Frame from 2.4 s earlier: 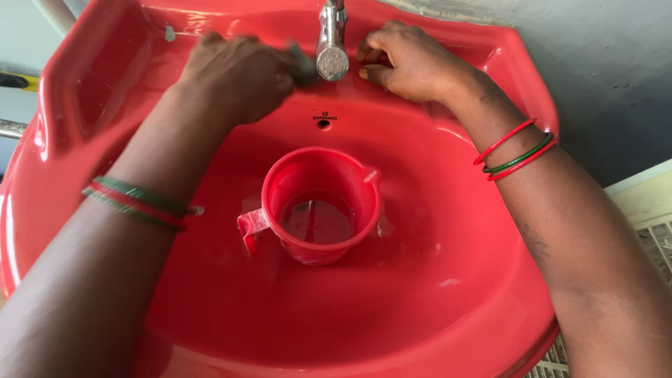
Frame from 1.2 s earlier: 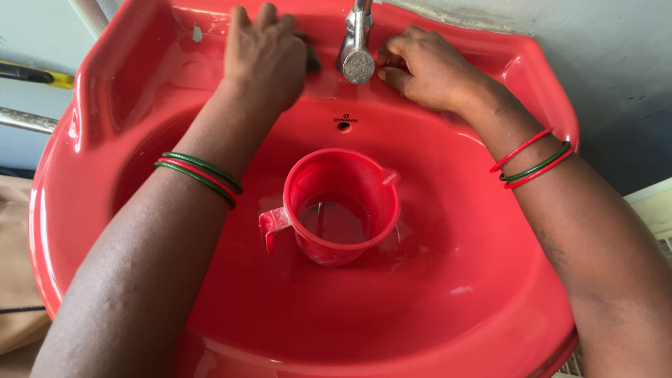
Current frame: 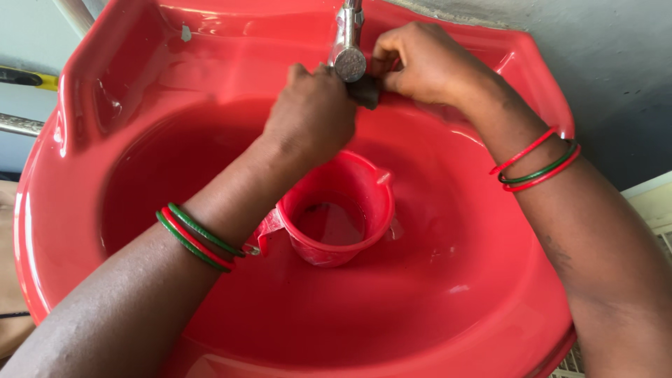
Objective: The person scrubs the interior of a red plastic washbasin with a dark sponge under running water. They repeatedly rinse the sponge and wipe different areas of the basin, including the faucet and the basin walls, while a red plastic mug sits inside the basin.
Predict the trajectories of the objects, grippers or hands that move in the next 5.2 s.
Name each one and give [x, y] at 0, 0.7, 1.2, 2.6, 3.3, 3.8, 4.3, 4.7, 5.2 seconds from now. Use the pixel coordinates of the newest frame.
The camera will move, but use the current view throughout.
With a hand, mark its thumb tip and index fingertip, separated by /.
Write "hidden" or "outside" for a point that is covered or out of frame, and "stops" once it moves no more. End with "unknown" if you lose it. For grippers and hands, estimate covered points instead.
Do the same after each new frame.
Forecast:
dark scrubbing sponge: [364, 92] [398, 90] [381, 66] [436, 109] [456, 86] [472, 77] [459, 98] [415, 87] [417, 60]
left hand: [352, 112]/[334, 94] [371, 138]/[381, 82] [364, 137]/[378, 84] [375, 161]/[406, 106] [376, 159]/[383, 100] [376, 149]/[398, 100] [371, 149]/[399, 101] [370, 137]/[393, 94] [375, 156]/[393, 88]
right hand: [383, 84]/[379, 72] [407, 93]/[393, 89] [392, 62]/[378, 53] [449, 118]/[449, 104] [461, 88]/[456, 76] [484, 79]/[471, 65] [463, 98]/[471, 90] [429, 90]/[425, 75] [407, 64]/[405, 49]

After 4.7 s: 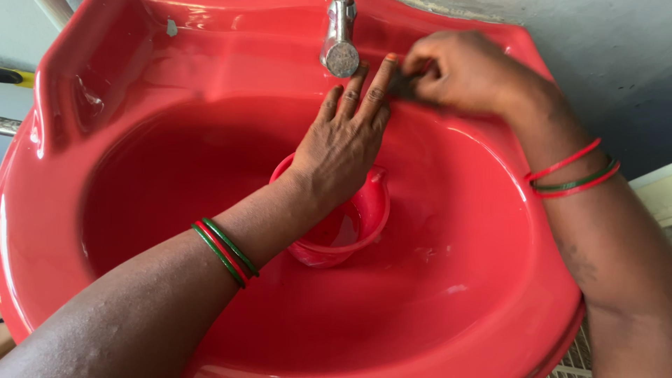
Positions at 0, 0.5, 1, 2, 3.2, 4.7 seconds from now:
dark scrubbing sponge: [407, 84] [409, 56] [386, 21] [413, 54] [388, 52] [403, 55]
left hand: [363, 136]/[385, 91] [368, 155]/[385, 85] [365, 154]/[384, 95] [370, 152]/[383, 81] [379, 142]/[374, 57] [411, 134]/[399, 51]
right hand: [422, 87]/[417, 71] [399, 61]/[397, 45] [414, 34]/[407, 31] [433, 72]/[427, 64] [393, 138]/[376, 56] [409, 162]/[384, 57]

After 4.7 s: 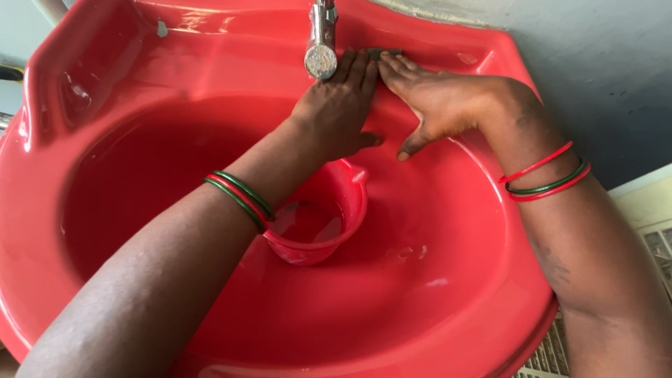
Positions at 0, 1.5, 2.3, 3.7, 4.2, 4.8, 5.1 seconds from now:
dark scrubbing sponge: [380, 56] [401, 59] [421, 89] [449, 81] [443, 75] [399, 60] [402, 60]
left hand: [391, 135]/[379, 52] [394, 140]/[405, 52] [419, 185]/[422, 118] [422, 122]/[429, 114] [416, 87]/[421, 82] [372, 63]/[366, 59] [377, 75]/[361, 67]
right hand: [384, 161]/[357, 57] [412, 151]/[402, 59] [442, 160]/[442, 134] [458, 97]/[453, 99] [442, 103]/[435, 91] [390, 75]/[384, 65] [395, 77]/[389, 66]

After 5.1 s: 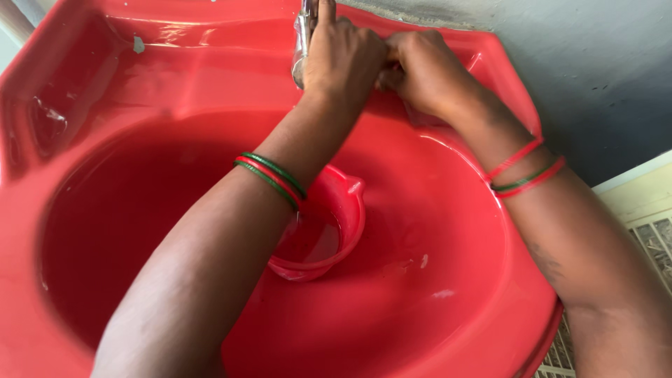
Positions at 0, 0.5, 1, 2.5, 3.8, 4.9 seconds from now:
dark scrubbing sponge: [388, 65] [397, 68] [413, 77] [442, 90] [384, 75] [426, 90]
left hand: [364, 80]/[347, 73] [374, 69]/[360, 72] [392, 74]/[388, 72] [413, 94]/[419, 89] [359, 76]/[343, 65] [385, 108]/[394, 90]
right hand: [382, 83]/[376, 72] [394, 79]/[386, 72] [419, 88]/[414, 80] [470, 94]/[456, 94] [372, 91]/[371, 80] [407, 124]/[406, 112]

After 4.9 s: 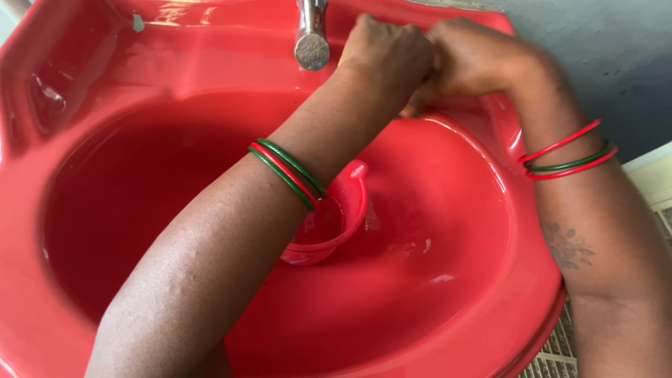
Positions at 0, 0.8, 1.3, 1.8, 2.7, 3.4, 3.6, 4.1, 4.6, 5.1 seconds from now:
dark scrubbing sponge: [434, 71] [369, 106] [287, 73] [247, 70] [237, 47] [207, 40] [204, 75] [198, 74] [206, 51] [165, 42]
left hand: [391, 91]/[401, 72] [340, 90]/[335, 98] [264, 70]/[257, 57] [233, 76]/[239, 61] [228, 56]/[224, 54] [161, 31]/[158, 31] [164, 77]/[160, 73] [157, 74]/[155, 69] [166, 40]/[163, 41] [120, 17]/[119, 25]
right hand: [414, 107]/[413, 95] [373, 108]/[377, 85] [316, 109]/[315, 73] [270, 67]/[267, 66] [261, 44]/[278, 49] [231, 33]/[225, 34] [235, 65]/[233, 67] [238, 64]/[229, 64] [239, 42]/[235, 45] [184, 73]/[165, 42]

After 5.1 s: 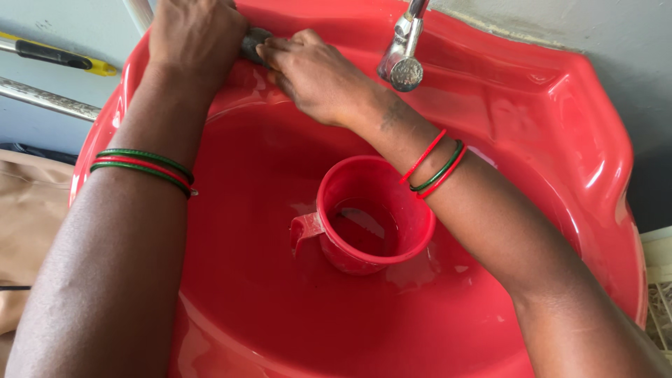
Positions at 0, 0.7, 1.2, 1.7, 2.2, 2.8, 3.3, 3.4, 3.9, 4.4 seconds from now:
dark scrubbing sponge: [255, 46] [260, 90] [200, 105] [306, 47] [346, 81] [318, 59] [282, 108] [306, 109] [289, 75] [312, 55]
left hand: [217, 20]/[214, 27] [240, 104]/[226, 94] [228, 90]/[210, 83] [273, 48]/[281, 40] [329, 79]/[333, 79] [304, 60]/[311, 64] [275, 102]/[263, 88] [305, 102]/[286, 84] [268, 72]/[266, 73] [311, 52]/[280, 47]
right hand: [271, 77]/[259, 47] [272, 89]/[278, 82] [221, 116]/[211, 97] [334, 34]/[339, 36] [357, 75]/[370, 66] [342, 46]/[345, 44] [281, 87]/[291, 92] [297, 87]/[309, 90] [326, 71]/[318, 70] [336, 66]/[319, 57]

